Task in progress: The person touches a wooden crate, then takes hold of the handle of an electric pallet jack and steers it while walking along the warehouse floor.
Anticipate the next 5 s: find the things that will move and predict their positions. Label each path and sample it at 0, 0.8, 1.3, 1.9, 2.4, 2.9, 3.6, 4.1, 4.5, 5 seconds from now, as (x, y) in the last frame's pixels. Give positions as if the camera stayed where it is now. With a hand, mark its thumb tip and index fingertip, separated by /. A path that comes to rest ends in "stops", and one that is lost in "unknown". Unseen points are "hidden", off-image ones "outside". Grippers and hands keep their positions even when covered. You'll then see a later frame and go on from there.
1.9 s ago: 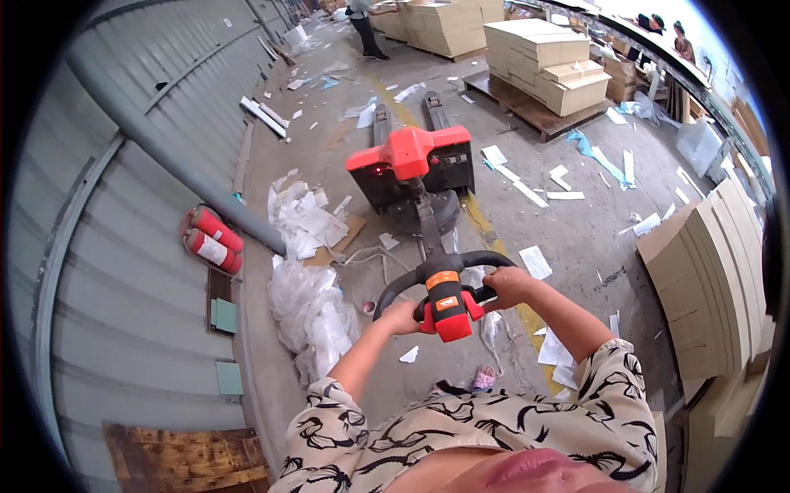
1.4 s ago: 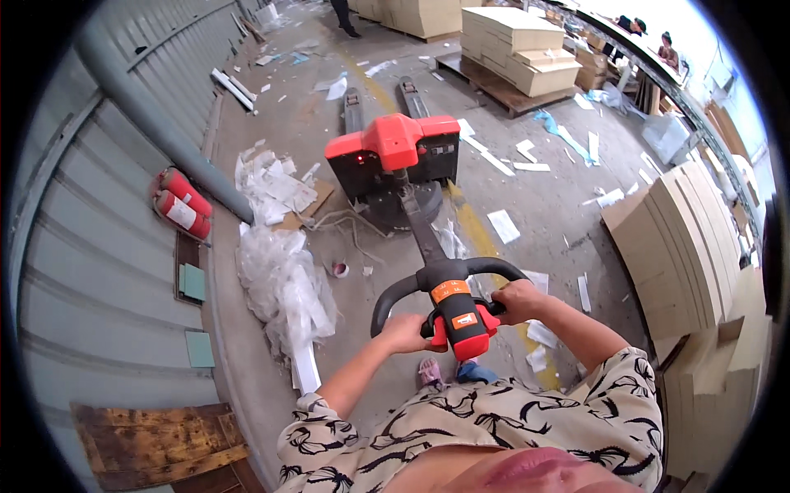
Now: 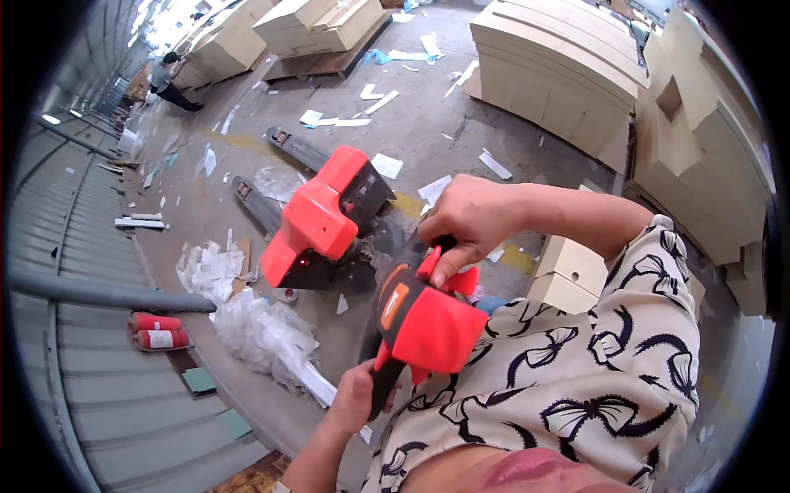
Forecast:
red and black electric pallet jack: (321, 224) (318, 217) (314, 190) (327, 195) (300, 219) (301, 225) (375, 156) (372, 160) (360, 131) (339, 104)
left hand: (359, 366)/(395, 376) (427, 148)/(486, 191) (376, 92)/(430, 115) (453, 171)/(452, 210) (433, 226)/(415, 255) (467, 242)/(442, 268) (515, 252)/(493, 265) (536, 252)/(511, 260) (539, 237)/(519, 250) (577, 219)/(551, 228)
right hand: (443, 287)/(454, 242) (409, 86)/(412, 85) (348, 61)/(341, 69) (416, 125)/(403, 120) (414, 165)/(390, 157) (439, 180)/(423, 173) (502, 178)/(471, 159) (509, 161)/(487, 145) (519, 149)/(483, 132) (544, 87)/(496, 82)

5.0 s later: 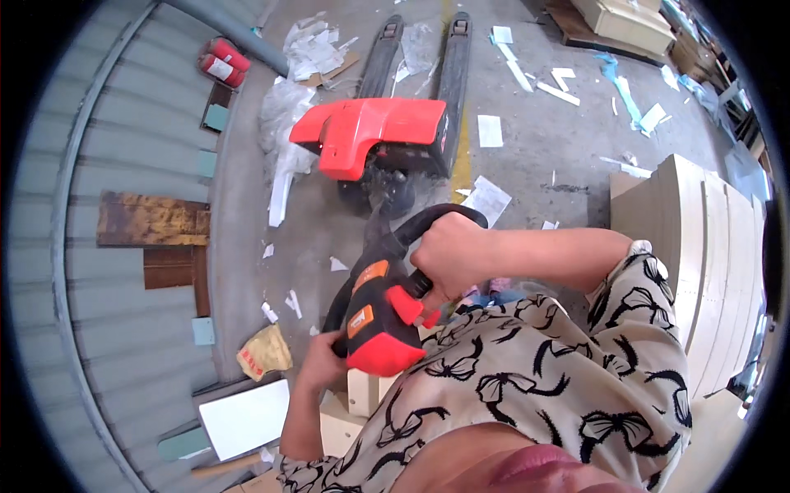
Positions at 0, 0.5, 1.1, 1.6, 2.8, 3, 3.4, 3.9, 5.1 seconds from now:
red and black electric pallet jack: (358, 141) (331, 135) (353, 113) (361, 145) (259, 117) (244, 118) (225, 103) (240, 59) outside
left hand: (359, 357)/(353, 338) (389, 335)/(390, 344) (470, 101)/(523, 169) (484, 212)/(507, 255) (218, 264)/(223, 274) (213, 242)/(215, 253) (203, 191)/(203, 200) (202, 130)/(204, 138) (248, 46)/(247, 51)
right hand: (427, 323)/(447, 268) (466, 235)/(487, 180) (472, 36)/(475, 40) (509, 132)/(523, 118) (241, 240)/(281, 243) (234, 223)/(270, 223) (211, 178)/(238, 181) (214, 117)/(235, 123) (255, 39)/(273, 42)

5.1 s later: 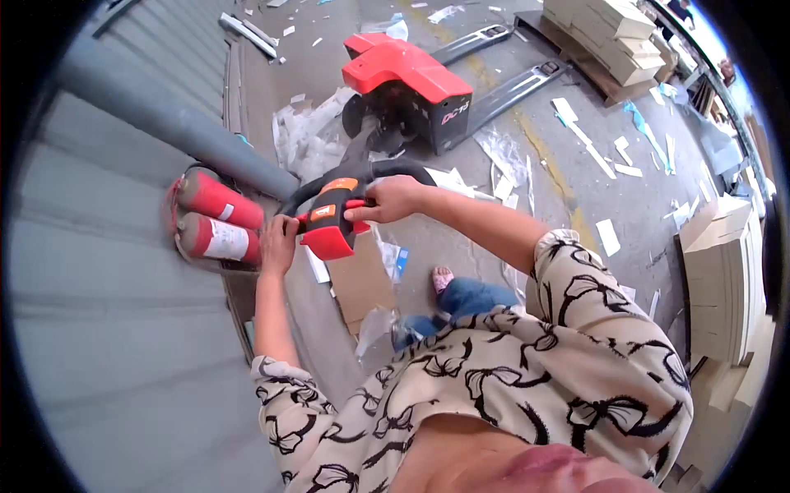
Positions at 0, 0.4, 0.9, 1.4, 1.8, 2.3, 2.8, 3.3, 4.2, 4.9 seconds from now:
red and black electric pallet jack: (395, 74) (372, 59) (343, 50) (362, 32) (350, 21) (373, 75) (371, 74) (374, 50) (418, 54) (407, 55)
left hand: (297, 223)/(289, 228) (270, 193)/(272, 182) (261, 135)/(254, 129) (257, 86)/(247, 101) (253, 53)/(244, 78) (230, 46)/(220, 41) (272, 21)/(263, 50) (432, 78)/(392, 104) (414, 122)/(377, 135) (342, 151)/(318, 166)
right hand: (349, 221)/(380, 213) (317, 175)/(350, 178) (310, 127)/(339, 121) (338, 64)/(368, 67) (331, 23)/(361, 29) outside/(370, 10) outside (538, 67)/(529, 76) (522, 138)/(514, 147) (441, 168)/(445, 192)

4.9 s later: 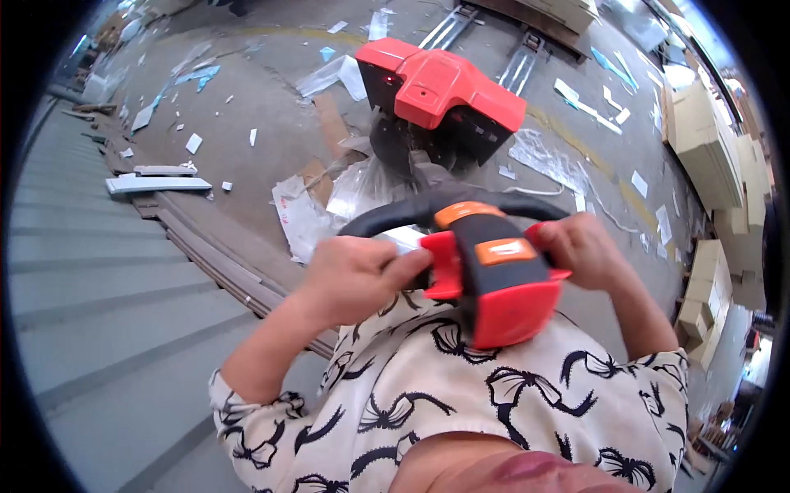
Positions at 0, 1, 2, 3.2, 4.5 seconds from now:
red and black electric pallet jack: (436, 94) (455, 55) outside outside outside
left hand: (424, 257)/(388, 279) (373, 136)/(343, 148) (324, 61)/(307, 79) outside outside
right hand: (537, 228)/(538, 246) (455, 146)/(469, 152) (383, 57)/(408, 91) outside/(356, 11) outside

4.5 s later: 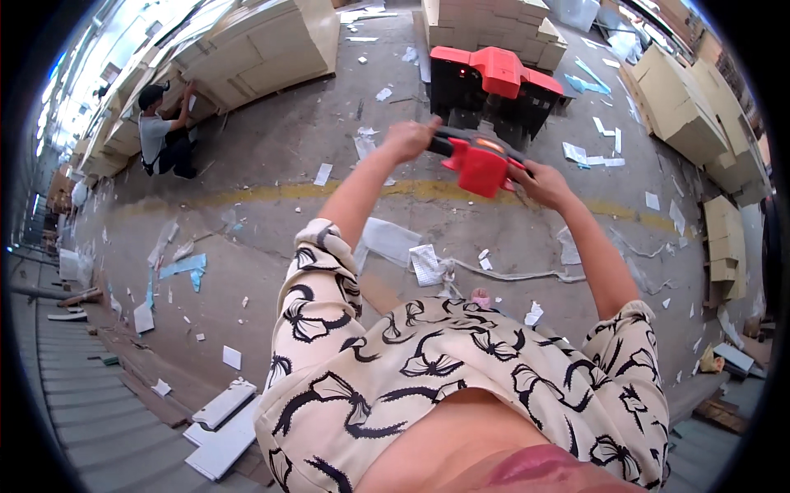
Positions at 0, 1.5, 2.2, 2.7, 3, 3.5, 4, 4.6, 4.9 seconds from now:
red and black electric pallet jack: (496, 76) (543, 75) (539, 74) (520, 76) (522, 75) (525, 65) (464, 51) (403, 68) (385, 89)
left hand: (439, 122)/(423, 141) (525, 225)/(497, 214) (524, 218)/(494, 208) (534, 217)/(501, 206) (531, 218)/(500, 206) (510, 216)/(489, 202) (408, 181)/(400, 167) (333, 198)/(328, 182) (314, 215)/(316, 197)
right hand: (509, 168)/(520, 174) (562, 188)/(547, 185) (562, 175)/(547, 182) (567, 167)/(550, 178) (568, 171)/(551, 180) (564, 227)/(566, 212) (461, 216)/(485, 204) (356, 234)/(393, 228) (348, 254)/(379, 247)

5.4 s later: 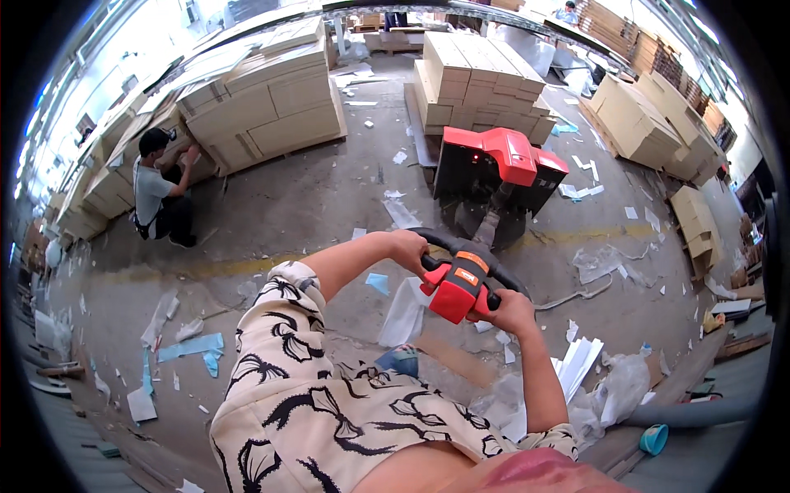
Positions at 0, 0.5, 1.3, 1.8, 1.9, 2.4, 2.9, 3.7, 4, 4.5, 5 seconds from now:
red and black electric pallet jack: (507, 159) (442, 178) (399, 251) (326, 270) (301, 275) (235, 281) (215, 308) (184, 331) (161, 317) (142, 314) (139, 309)
left hand: (427, 282)/(416, 265) (346, 349)/(341, 317) (272, 367)/(276, 349) (240, 393)/(243, 369) (229, 392)/(234, 368) (185, 359)/(198, 336) (174, 382)/(183, 356) (151, 384)/(156, 357) (138, 359)/(148, 336) (125, 342)/(136, 323) (133, 312)/(148, 300)
right hand: (472, 316)/(493, 308) (393, 386)/(418, 376) (295, 421)/(328, 418) (271, 441)/(296, 441) (254, 441)/(276, 443) (196, 402)/(228, 415) (184, 424)/(214, 432) (165, 429)/(187, 436) (152, 406)/(166, 414) (127, 389)/(147, 397) (127, 359)/(138, 373)

